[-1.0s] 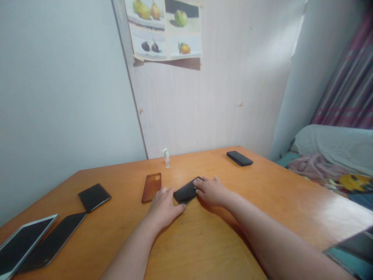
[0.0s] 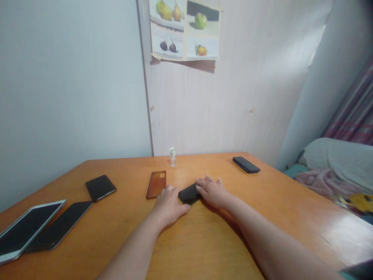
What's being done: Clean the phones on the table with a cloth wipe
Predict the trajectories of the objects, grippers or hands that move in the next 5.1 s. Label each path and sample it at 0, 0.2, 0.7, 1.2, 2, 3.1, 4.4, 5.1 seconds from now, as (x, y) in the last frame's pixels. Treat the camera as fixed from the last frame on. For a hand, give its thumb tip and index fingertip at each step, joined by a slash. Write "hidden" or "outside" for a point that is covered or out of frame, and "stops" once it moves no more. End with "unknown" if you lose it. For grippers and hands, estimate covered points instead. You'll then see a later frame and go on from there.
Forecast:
small dark cloth wipe: (198, 191) (200, 188) (191, 191) (189, 191) (203, 186) (205, 193) (195, 203) (202, 196)
left hand: (188, 207)/(183, 197) (188, 207)/(182, 197) (191, 209)/(183, 190) (191, 209)/(178, 180) (192, 209)/(185, 194) (194, 209)/(186, 198) stops
right hand: (198, 187)/(195, 184) (199, 187)/(196, 183) (192, 195)/(187, 189) (191, 195)/(187, 189) (201, 189)/(200, 183) (211, 199)/(203, 190) (211, 214)/(195, 199) (206, 202)/(201, 193)

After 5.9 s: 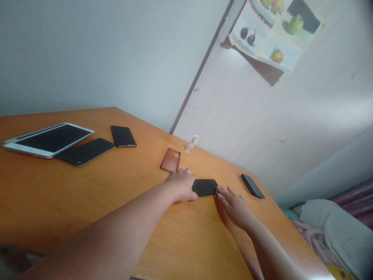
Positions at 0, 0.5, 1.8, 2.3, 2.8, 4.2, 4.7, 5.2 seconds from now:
small dark cloth wipe: (216, 191) (211, 184) (193, 186) (194, 188) (198, 194) (201, 200) (201, 199) (210, 197)
left hand: (198, 198)/(194, 185) (197, 197)/(193, 185) (196, 195)/(194, 167) (198, 197)/(194, 183) stops
right hand: (219, 196)/(215, 188) (214, 185)/(211, 180) (198, 189)/(193, 179) (203, 194)/(197, 183) (205, 198)/(198, 187) (209, 206)/(201, 194) (208, 207)/(201, 194) (212, 204)/(209, 193)

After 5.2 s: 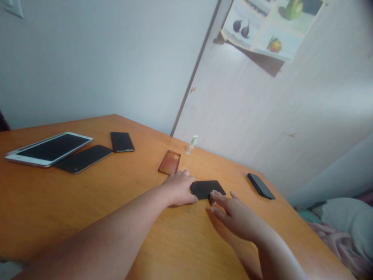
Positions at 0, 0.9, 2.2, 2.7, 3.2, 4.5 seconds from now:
small dark cloth wipe: (212, 199) (209, 198) (205, 192) (192, 189) stops
left hand: (198, 201)/(195, 187) (198, 201)/(195, 187) (198, 201)/(194, 188) (199, 197)/(195, 180) (196, 197)/(195, 175) (195, 197)/(195, 173)
right hand: (214, 207)/(210, 195) (212, 206)/(208, 195) (207, 199)/(202, 191) (198, 198)/(191, 190) (196, 195)/(189, 187) (198, 194)/(189, 184)

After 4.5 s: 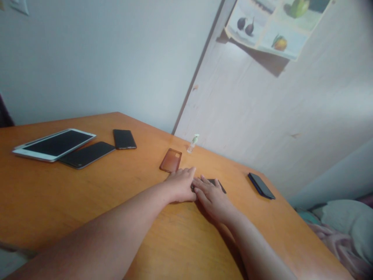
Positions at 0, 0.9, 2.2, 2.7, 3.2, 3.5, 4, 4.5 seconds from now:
small dark cloth wipe: (194, 187) (195, 188) (212, 186) (207, 190) (202, 194) (213, 187) (211, 186) (206, 186)
left hand: (196, 195)/(196, 172) (197, 198)/(196, 176) (199, 199)/(195, 185) stops
right hand: (199, 192)/(190, 183) (203, 192)/(197, 184) (212, 190)/(211, 182) (209, 197)/(207, 186) (205, 203)/(202, 189) (212, 195)/(211, 185) (210, 192)/(209, 183) (207, 190)/(205, 182)

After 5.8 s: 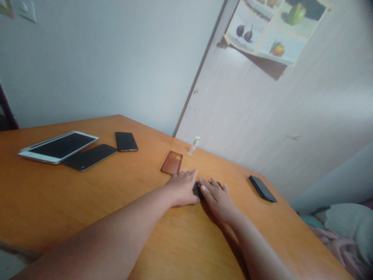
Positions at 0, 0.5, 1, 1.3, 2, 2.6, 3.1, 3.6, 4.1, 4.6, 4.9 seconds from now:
small dark cloth wipe: (199, 186) (211, 186) (207, 188) (203, 192) (201, 198) (208, 196) (217, 195) (223, 195) (222, 195) (220, 195) (219, 193)
left hand: (199, 198)/(198, 173) (199, 200)/(198, 178) (200, 200)/(197, 184) (200, 200)/(198, 182) (200, 201)/(198, 181) (200, 201)/(198, 183) (201, 202)/(198, 187) stops
right hand: (201, 189)/(197, 182) (210, 187)/(209, 182) (208, 190)/(206, 184) (206, 195)/(202, 188) (207, 204)/(201, 194) (211, 203)/(206, 195) (217, 201)/(213, 196) (219, 199)/(217, 198) (218, 200)/(218, 199) (216, 200)/(214, 196) (215, 199)/(215, 196)

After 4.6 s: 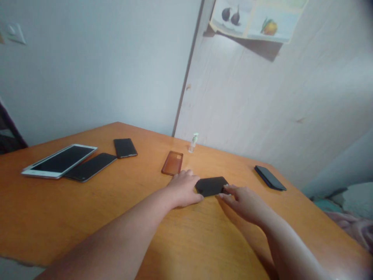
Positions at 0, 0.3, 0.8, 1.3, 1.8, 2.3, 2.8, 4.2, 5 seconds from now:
small dark cloth wipe: (224, 190) (223, 188) (226, 184) (224, 181) (213, 180) (215, 179) (218, 179) (222, 182) (217, 183)
left hand: (203, 198)/(201, 184) (202, 198)/(200, 184) (200, 196)/(199, 181) (200, 194)/(197, 180) (198, 191)/(197, 178) (197, 191)/(197, 178) (199, 191)/(198, 177) (202, 198)/(202, 180) (202, 199)/(202, 180)
right hand: (220, 196)/(219, 192) (219, 195)/(219, 192) (219, 190)/(220, 188) (218, 186)/(217, 186) (215, 187)/(210, 183) (216, 184)/(211, 179) (216, 183)/(213, 178) (221, 183)/(219, 183) (216, 186)/(212, 184)

